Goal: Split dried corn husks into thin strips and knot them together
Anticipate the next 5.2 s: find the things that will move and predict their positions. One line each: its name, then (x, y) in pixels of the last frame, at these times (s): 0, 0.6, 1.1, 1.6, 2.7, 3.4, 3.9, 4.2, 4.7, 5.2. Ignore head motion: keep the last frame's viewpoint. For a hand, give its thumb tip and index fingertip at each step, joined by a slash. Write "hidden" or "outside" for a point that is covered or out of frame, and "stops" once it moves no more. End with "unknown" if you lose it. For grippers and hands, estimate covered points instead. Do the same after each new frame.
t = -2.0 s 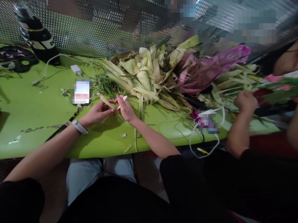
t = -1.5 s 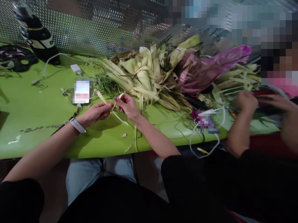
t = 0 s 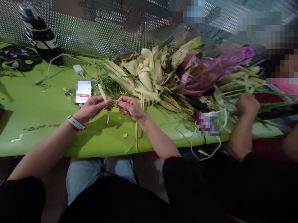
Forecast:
knotted pale corn husk strips: (109, 103) (110, 99) (111, 99) (104, 92) (110, 104) (107, 93) (104, 95) (109, 98) (112, 100) (106, 98)
left hand: (111, 103)/(112, 103) (106, 97)/(106, 95) (109, 100)/(110, 98) (104, 94)/(103, 90) (112, 105)/(110, 110) (107, 97)/(109, 93) (106, 99)/(104, 93) (109, 102)/(110, 96) (111, 104)/(112, 97) (108, 101)/(103, 97)
right hand: (116, 103)/(119, 106) (116, 100)/(114, 100) (117, 99)/(116, 99) (109, 107)/(107, 107) (115, 104)/(115, 104) (106, 112)/(104, 111) (109, 107)/(111, 111) (114, 102)/(114, 103) (113, 101)/(115, 101) (113, 107)/(108, 105)

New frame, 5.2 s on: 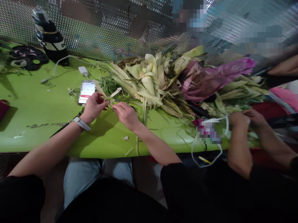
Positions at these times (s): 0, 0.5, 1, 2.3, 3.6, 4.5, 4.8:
knotted pale corn husk strips: (109, 100) (116, 103) (113, 101) (115, 104) (113, 101) (115, 104) (113, 100)
left hand: (111, 103)/(106, 98) (115, 110)/(117, 108) (115, 104)/(113, 103) (115, 107)/(117, 104) (115, 107)/(114, 101) (117, 110)/(118, 106) (113, 105)/(114, 101)
right hand: (115, 109)/(110, 106) (120, 103)/(118, 99) (117, 103)/(120, 94) (116, 103)/(119, 104) (117, 104)/(119, 106) (118, 104)/(121, 100) (118, 105)/(123, 101)

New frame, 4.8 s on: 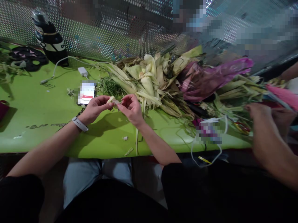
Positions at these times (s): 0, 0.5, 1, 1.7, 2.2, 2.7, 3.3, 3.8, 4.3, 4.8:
knotted pale corn husk strips: (112, 100) (113, 101) (114, 106) (119, 118) (120, 117) (119, 118) (114, 107) (114, 107) (117, 105) (121, 102)
left hand: (113, 105)/(114, 101) (114, 107)/(115, 102) (116, 113)/(116, 110) (118, 122)/(115, 125) (120, 119)/(119, 122) (119, 121)/(118, 124) (115, 108)/(116, 112) (119, 111)/(117, 114) (110, 98)/(113, 110) (112, 100)/(110, 110)
right hand: (117, 105)/(123, 101) (116, 105)/(121, 105) (115, 106)/(119, 108) (113, 105)/(120, 112) (115, 104)/(120, 109) (114, 104)/(120, 110) (114, 104)/(117, 112) (119, 100)/(123, 109) (121, 99)/(121, 108) (127, 95)/(128, 105)

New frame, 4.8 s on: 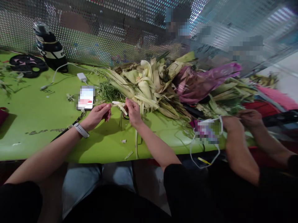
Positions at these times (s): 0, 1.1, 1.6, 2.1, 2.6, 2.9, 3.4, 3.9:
knotted pale corn husk strips: (120, 106) (119, 114) (117, 112) (113, 113) (113, 115) (108, 105) stops
left hand: (112, 105)/(110, 114) (117, 114)/(114, 116) (114, 113)/(115, 110) (117, 117)/(115, 118) (119, 117)/(117, 122) (111, 105)/(111, 109) (116, 111)/(110, 110) (109, 101)/(107, 105)
right hand: (126, 99)/(127, 109) (118, 104)/(121, 114) (115, 108)/(120, 114) (114, 109)/(116, 107) (116, 105)/(119, 103) (114, 108)/(118, 115) (115, 109)/(118, 115) (120, 107)/(122, 112)

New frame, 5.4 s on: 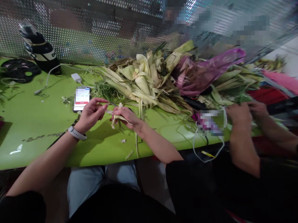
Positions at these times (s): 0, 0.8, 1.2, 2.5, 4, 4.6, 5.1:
knotted pale corn husk strips: (117, 114) (114, 113) (114, 113) (114, 108) (111, 110) (111, 115) (109, 108)
left hand: (107, 107)/(107, 104) (106, 105)/(105, 104) (105, 104)/(104, 104) (106, 104)/(112, 117) (114, 112)/(115, 111) (113, 112)/(112, 119) (107, 105)/(110, 111)
right hand: (112, 113)/(113, 115) (112, 116)/(108, 110) (112, 116)/(110, 110) (114, 111)/(115, 104) (112, 106)/(110, 105) (113, 107)/(112, 111) (115, 102)/(114, 110)

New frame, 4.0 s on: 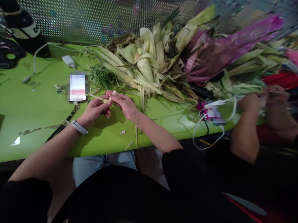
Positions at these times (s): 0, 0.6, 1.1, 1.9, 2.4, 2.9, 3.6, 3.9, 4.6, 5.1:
knotted pale corn husk strips: (109, 101) (109, 107) (106, 99) (105, 97) (110, 98) (104, 97) (99, 101) (100, 101) (105, 98) (106, 95)
left hand: (112, 104)/(113, 102) (111, 104)/(110, 111) (104, 96)/(108, 102) (108, 100)/(108, 98) (110, 105)/(109, 97) (108, 103)/(104, 96) (107, 103)/(100, 108) (106, 104)/(102, 106) (104, 99)/(110, 105) (106, 100)/(108, 94)
right hand: (109, 96)/(107, 96) (110, 98)/(109, 103) (113, 91)/(112, 100) (112, 95)/(116, 102) (118, 88)/(120, 92) (105, 104)/(107, 109) (106, 111)/(108, 113) (107, 109)/(111, 113) (112, 98)/(115, 107) (117, 92)/(111, 86)

